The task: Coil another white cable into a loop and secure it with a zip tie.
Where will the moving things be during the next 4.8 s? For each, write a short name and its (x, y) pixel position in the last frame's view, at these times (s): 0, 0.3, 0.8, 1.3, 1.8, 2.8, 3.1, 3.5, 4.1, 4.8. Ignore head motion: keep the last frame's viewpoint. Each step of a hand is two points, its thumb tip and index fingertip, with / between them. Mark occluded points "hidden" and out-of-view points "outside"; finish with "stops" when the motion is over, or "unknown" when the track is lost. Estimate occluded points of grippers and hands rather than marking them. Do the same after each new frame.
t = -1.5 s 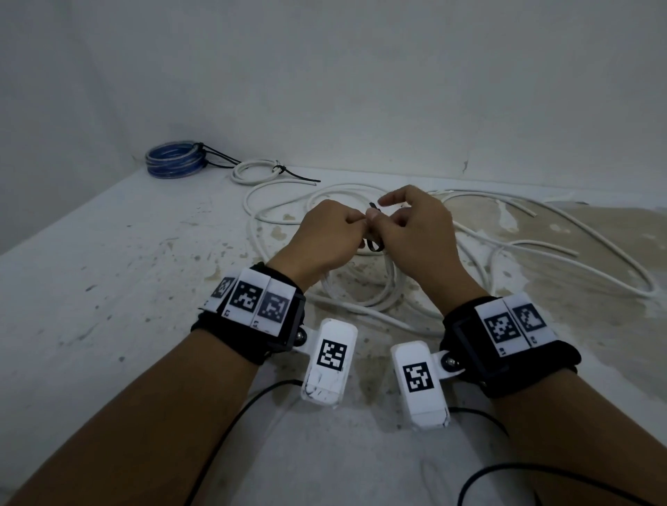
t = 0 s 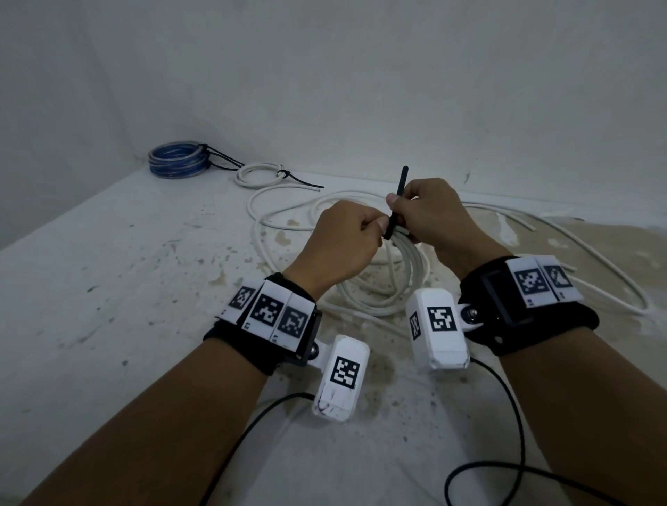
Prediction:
white cable: (384, 273) (382, 270) (373, 272) (374, 273) (378, 274) (374, 272) (370, 269) (345, 245) (299, 184) (263, 167)
black zip tie: (397, 202) (394, 207) (391, 206) (378, 201) (388, 202) (387, 197) (381, 209) (366, 185) (326, 156) hidden
left hand: (381, 216)/(380, 244) (380, 214)/(382, 240) (372, 218)/(371, 242) (364, 218)/(372, 234) (371, 217)/(380, 232) (367, 219)/(378, 231) (364, 216)/(375, 230) (348, 184)/(362, 198) (256, 156)/(277, 163) (214, 177)/(214, 189)
right hand: (387, 192)/(398, 214) (381, 202)/(386, 218) (380, 197)/(387, 217) (367, 199)/(378, 219) (375, 206)/(383, 224) (374, 200)/(383, 218) (380, 195)/(381, 219) (361, 175)/(362, 208) (314, 144)/(309, 155) (271, 155)/(279, 164)

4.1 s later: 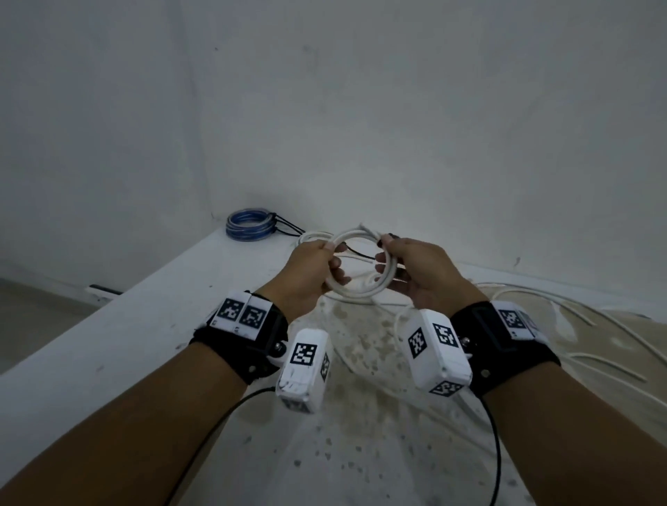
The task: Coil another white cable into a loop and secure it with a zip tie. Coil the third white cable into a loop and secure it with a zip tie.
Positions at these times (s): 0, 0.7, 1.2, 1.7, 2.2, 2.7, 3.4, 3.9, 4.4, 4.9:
white cable: (361, 264) (319, 234) (318, 238) (324, 239) stops
black zip tie: (386, 239) hidden hidden (359, 242) stops
white cable: (394, 287) (394, 287) (394, 287) (394, 287) (431, 312) (440, 284) (465, 218) (454, 241) (460, 300) (574, 274)
loose white cable: (584, 318) (584, 318) (584, 318) (584, 318) (584, 318) (584, 318) (584, 318) (598, 320) (603, 347) outside
left hand: (330, 243)/(348, 251) (286, 251)/(283, 259) (288, 255)/(283, 262) (297, 263)/(293, 265) (387, 305)/(375, 303) (388, 229)/(380, 239) (379, 67)/(374, 99) (390, 143)/(389, 168) (427, 211)/(428, 202) (571, 307)/(557, 308)
right hand: (382, 238)/(377, 246) (332, 229)/(337, 236) (328, 253)/(340, 248) (376, 240)/(385, 255) (485, 333)/(510, 340) (490, 333)/(506, 338) (498, 333)/(526, 352) (595, 295)/(569, 303) (621, 248)/(595, 258) (623, 150)/(589, 177)

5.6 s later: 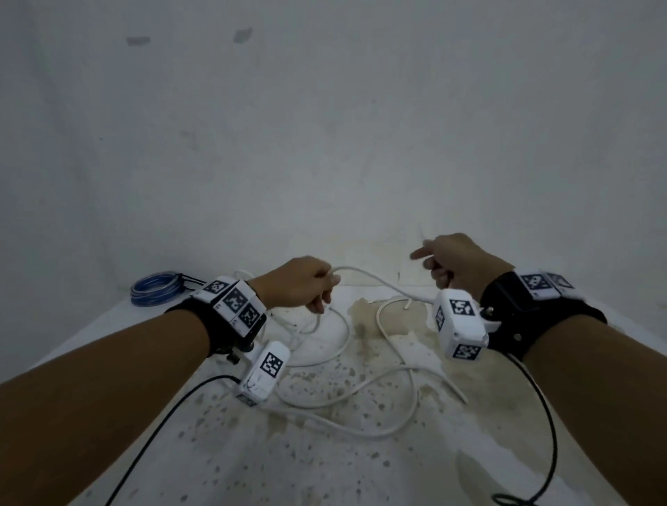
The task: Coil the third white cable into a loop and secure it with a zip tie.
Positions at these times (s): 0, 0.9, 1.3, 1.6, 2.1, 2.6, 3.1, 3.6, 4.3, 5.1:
white cable: (370, 280) (371, 269) (383, 303) (392, 300) (381, 287) (368, 195) (350, 172) (333, 160) (311, 329) (329, 296)
loose white cable: (401, 349) (380, 308) (383, 255) (393, 273) (412, 287) (463, 260) (412, 270) (380, 270) (401, 296) (417, 340)
left hand: (338, 274)/(328, 295) (307, 266)/(352, 230) (332, 275)/(308, 237) (332, 349)/(322, 332) (312, 320)/(309, 299) (365, 304)/(357, 301) (342, 205)/(348, 220) (325, 153)/(333, 166) (301, 297)/(280, 285) (289, 224)/(293, 226)
right hand: (428, 246)/(415, 259) (391, 256)/(403, 269) (432, 215)/(434, 230) (414, 230)/(424, 251) (421, 220)/(434, 249) (450, 185)/(452, 221) (423, 225)/(422, 240) (385, 215)/(390, 230) (425, 248)/(428, 265) (447, 322)/(456, 332)

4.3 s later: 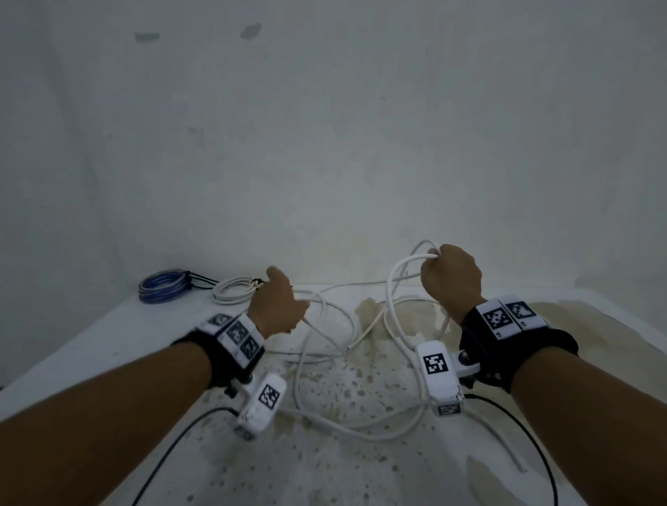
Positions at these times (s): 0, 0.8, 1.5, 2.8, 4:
white cable: (318, 329) (338, 295) (350, 213) (366, 345) (311, 289)
loose white cable: (412, 297) (427, 342) (423, 318) stops
left hand: (308, 296)/(287, 284) (297, 222)/(301, 225) (266, 159)/(270, 150) (293, 291)/(280, 264) (293, 255)/(302, 259)
right hand: (435, 248)/(438, 266) (456, 323)/(467, 334) (361, 247)/(387, 263) (427, 267)/(409, 269) (313, 270)/(314, 278)

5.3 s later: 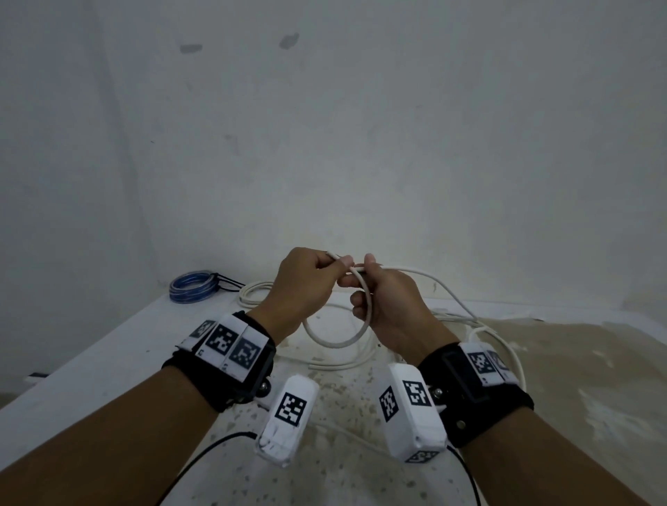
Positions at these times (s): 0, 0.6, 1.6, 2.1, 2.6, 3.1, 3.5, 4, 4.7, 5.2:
white cable: (342, 303) (336, 305) (381, 229) (417, 254) (380, 262) (363, 284) (362, 289) (358, 280) (354, 289) (354, 290)
left hand: (347, 253)/(353, 271) (343, 248)/(346, 271) (378, 304)/(421, 370) (381, 265)/(395, 268) (339, 261)/(352, 267) (339, 263)/(351, 270) (329, 275)/(350, 266) (318, 250)/(324, 246) (326, 254)/(331, 254) (333, 259)/(349, 253)
right hand: (367, 257)/(344, 271) (342, 261)/(342, 285) (403, 195)/(396, 213) (461, 218)/(445, 237) (430, 238)/(414, 257) (393, 266)/(385, 285) (387, 268)/(380, 288) (387, 265)/(378, 283) (380, 270)/(372, 289) (375, 273)/(370, 291)

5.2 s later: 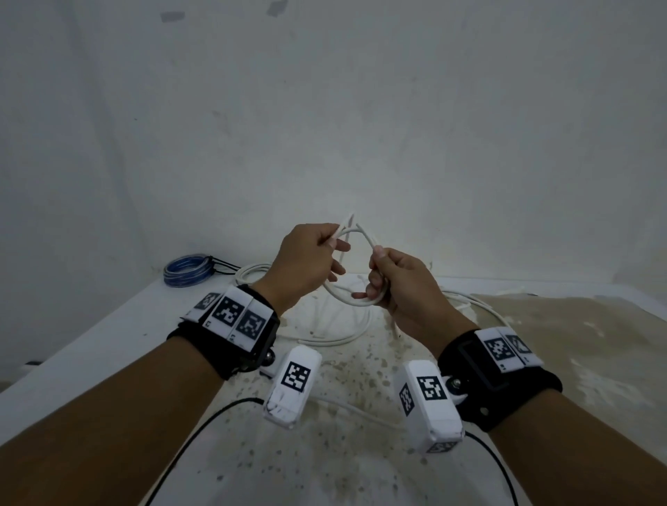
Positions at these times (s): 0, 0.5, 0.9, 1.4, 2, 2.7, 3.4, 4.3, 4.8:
white cable: (352, 267) (353, 258) (350, 262) (348, 269) (344, 249) (359, 247) (366, 253) (346, 271) (345, 286)
left hand: (330, 236)/(347, 230) (343, 225)/(360, 214) (331, 231)/(356, 230) (357, 218)/(350, 242) (342, 193)/(336, 219) (350, 215)/(335, 212) (333, 246)/(349, 263) (340, 227)/(359, 228) (358, 228)/(344, 259)
right hand: (374, 249)/(369, 267) (375, 236)/(371, 254) (367, 242)/(366, 260) (361, 235)/(357, 265) (376, 230)/(357, 237) (383, 218)/(374, 236) (401, 231)/(387, 247) (371, 247)/(363, 267) (390, 229)/(355, 273)

